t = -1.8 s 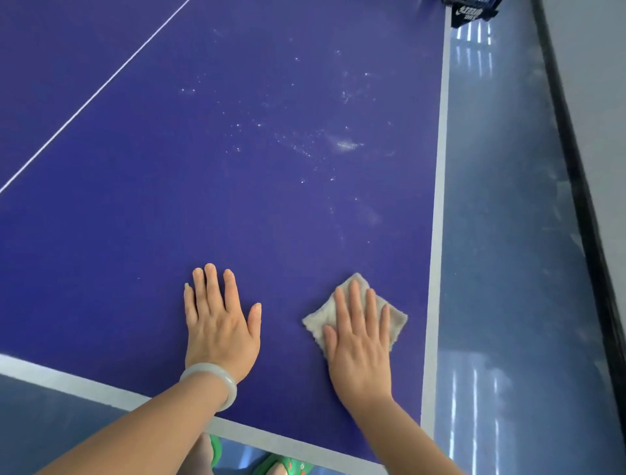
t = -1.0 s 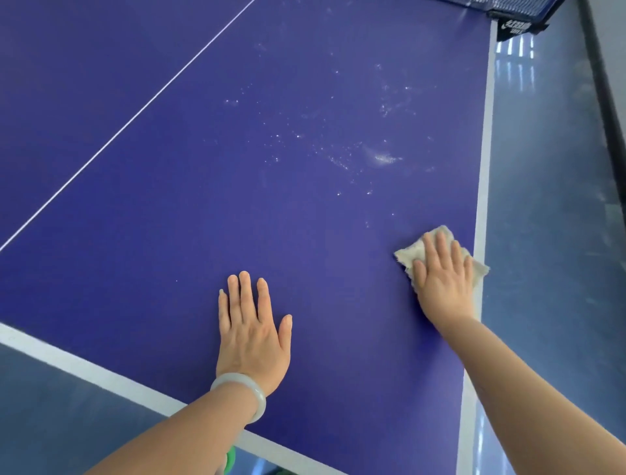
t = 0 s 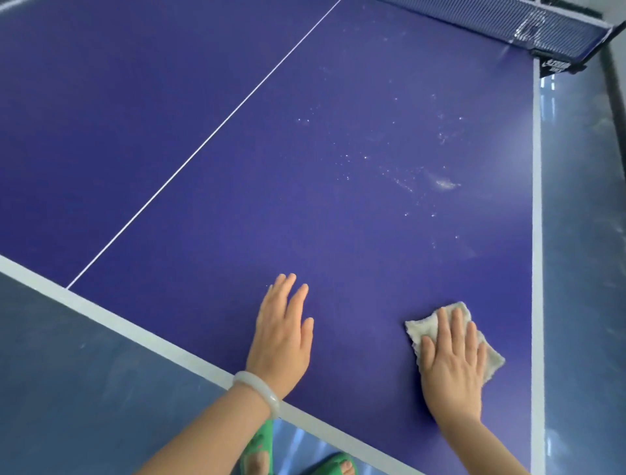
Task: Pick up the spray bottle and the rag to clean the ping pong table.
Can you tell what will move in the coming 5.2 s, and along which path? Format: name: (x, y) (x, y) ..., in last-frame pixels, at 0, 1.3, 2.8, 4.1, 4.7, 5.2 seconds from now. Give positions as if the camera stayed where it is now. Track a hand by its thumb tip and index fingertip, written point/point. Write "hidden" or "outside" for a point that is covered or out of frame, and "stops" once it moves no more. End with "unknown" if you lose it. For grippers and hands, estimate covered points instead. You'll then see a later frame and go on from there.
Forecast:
gray cleaning rag: (453, 343) (375, 303) (473, 323) (462, 276) (425, 266) (440, 246)
left hand: (308, 318)/(304, 287) (208, 291)/(187, 272) (410, 343)/(365, 324) (429, 327)/(390, 341) (432, 321)/(389, 337) (432, 323)/(390, 338)
right hand: (432, 338)/(444, 314) (356, 295)/(379, 275) (461, 334)/(452, 301) (467, 293)/(437, 276) (432, 284)/(402, 267) (436, 259)/(419, 234)

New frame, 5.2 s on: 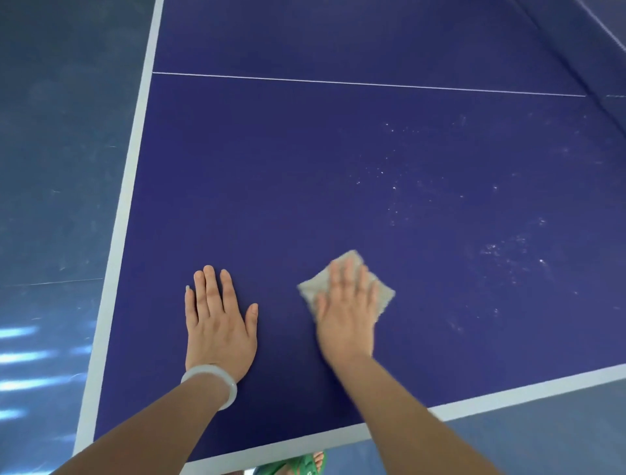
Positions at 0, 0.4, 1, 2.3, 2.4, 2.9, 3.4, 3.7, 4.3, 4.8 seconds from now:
gray cleaning rag: (346, 290) (462, 321) (445, 356) (571, 360) (522, 343) (549, 338) (555, 309) (459, 285) (520, 290) (572, 321)
left hand: (250, 304)/(219, 276) (250, 304)/(219, 276) (252, 304)/(223, 274) (383, 305)/(357, 276) (383, 304)/(356, 276) (386, 305)/(354, 277) (386, 304)/(354, 278) (391, 299)/(354, 279) (437, 299)/(396, 275) (437, 300)/(397, 276)
right hand: (328, 291)/(345, 264) (442, 305)/(467, 293) (426, 356)/(435, 329) (561, 347)/(570, 331) (513, 338)/(514, 313) (530, 328)/(542, 312) (537, 300)/(556, 282) (448, 292)/(443, 263) (503, 285)/(514, 264) (556, 307)/(571, 296)

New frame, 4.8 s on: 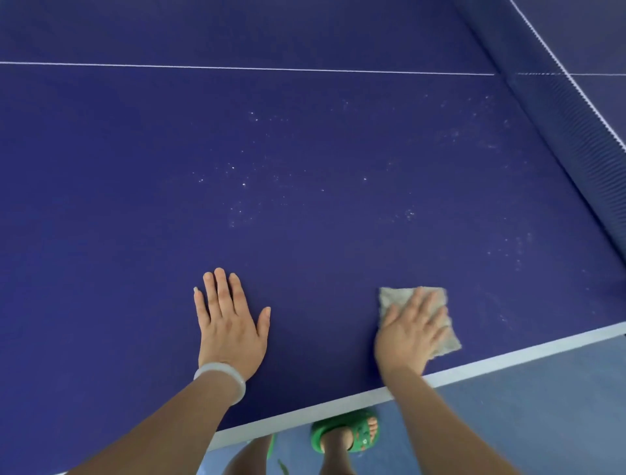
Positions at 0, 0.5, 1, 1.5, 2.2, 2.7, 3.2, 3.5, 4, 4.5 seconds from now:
gray cleaning rag: (417, 321) (449, 359) (440, 364) (452, 358) (548, 333) (491, 299) (452, 284) (506, 251) (522, 267) (556, 295)
left hand: (264, 307)/(229, 281) (264, 307)/(229, 282) (263, 305)/(228, 280) (391, 296)/(369, 264) (405, 294)/(376, 270) (408, 294)/(374, 272) (404, 295)/(372, 273) stops
right hand: (400, 306)/(423, 293) (431, 348)/(451, 333) (422, 368)/(426, 340) (434, 366)/(434, 332) (534, 332)/(535, 308) (480, 310)/(473, 281) (442, 294)/(434, 266) (490, 244)/(505, 227) (507, 262)/(519, 245) (545, 296)/(540, 277)

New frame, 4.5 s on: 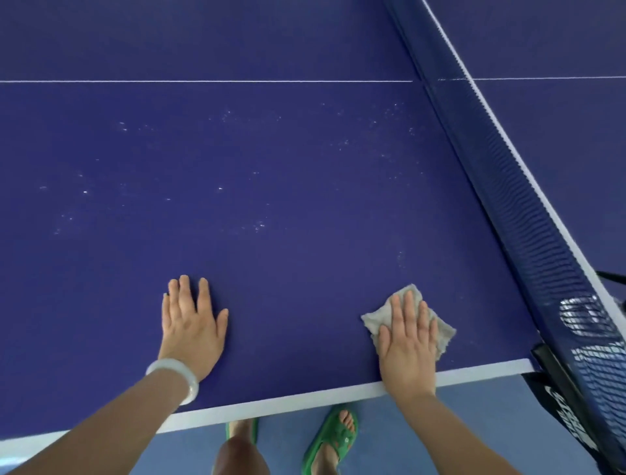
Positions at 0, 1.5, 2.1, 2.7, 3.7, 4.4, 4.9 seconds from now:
gray cleaning rag: (408, 324) (482, 344) (443, 297) (439, 279) (421, 279) (432, 228) (419, 233)
left hand: (220, 311)/(197, 289) (332, 300)/(303, 277) (332, 300)/(304, 276) (331, 299)/(303, 277) (329, 296)/(304, 276) (328, 299)/(304, 278) (351, 248)/(328, 233)
right hand: (389, 325)/(401, 302) (460, 328)/(486, 321) (425, 297)/(432, 270) (422, 280)/(427, 252) (406, 283)/(409, 254) (416, 224)/(430, 204) (400, 232)/(413, 211)

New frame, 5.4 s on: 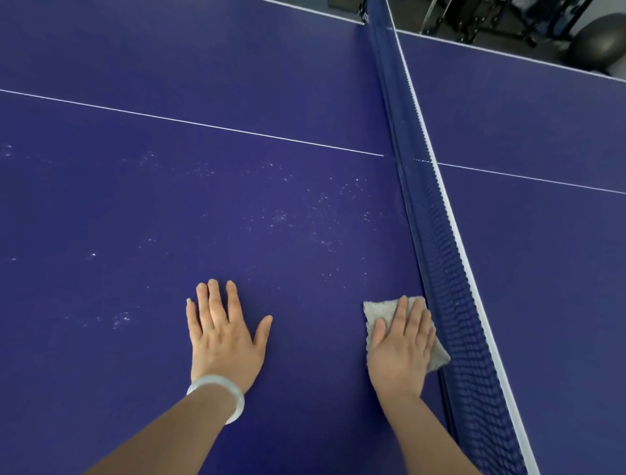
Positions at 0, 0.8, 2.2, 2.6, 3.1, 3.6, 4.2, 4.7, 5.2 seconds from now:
gray cleaning rag: (402, 336) (374, 239) (386, 185) (309, 196) (294, 168) (385, 209) (377, 248) (335, 258) (312, 271)
left hand: (266, 316)/(226, 288) (261, 313)/(225, 291) (252, 279)/(220, 266) (250, 279)/(219, 266) (251, 278)/(220, 268) (252, 277)/(221, 262) (250, 276)/(222, 262) (226, 311)/(210, 284) (150, 395)/(103, 345)
right hand: (383, 319)/(408, 301) (357, 229)/(375, 212) (372, 173)/(387, 161) (297, 193)/(293, 172) (281, 152)/(290, 146) (369, 196)/(387, 185) (357, 235)/(377, 217) (313, 246)/(337, 227) (289, 263)/(309, 240)

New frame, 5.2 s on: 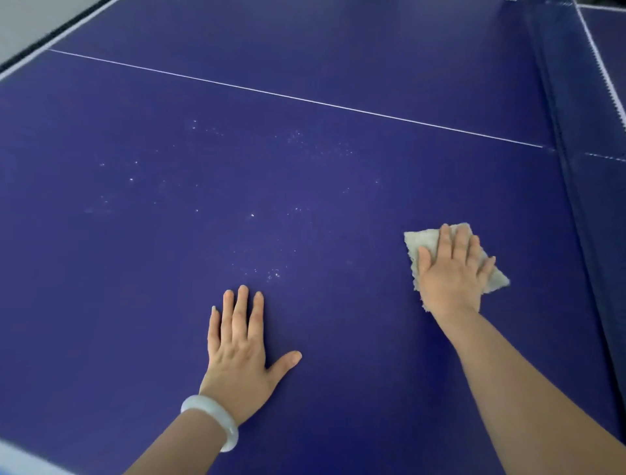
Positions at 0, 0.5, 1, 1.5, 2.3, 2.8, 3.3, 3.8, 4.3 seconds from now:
gray cleaning rag: (452, 263) (473, 289) (417, 256) (358, 309) (358, 283) (371, 290) (304, 293) (216, 395) (247, 349)
left hand: (299, 348)/(258, 294) (298, 349)/(257, 298) (295, 348)/(256, 296) (260, 352)/(231, 283) (210, 359)/(167, 275) (210, 358)/(177, 276) (207, 342)/(177, 278) (154, 338)/(139, 272) (152, 333)/(127, 272)
right hand: (427, 251)/(450, 230) (447, 272)/(474, 253) (395, 244)/(412, 222) (334, 304)/(351, 273) (335, 273)/(358, 248) (346, 283)/(367, 256) (280, 287)/(298, 255) (185, 388)/(226, 352) (222, 330)/(266, 311)

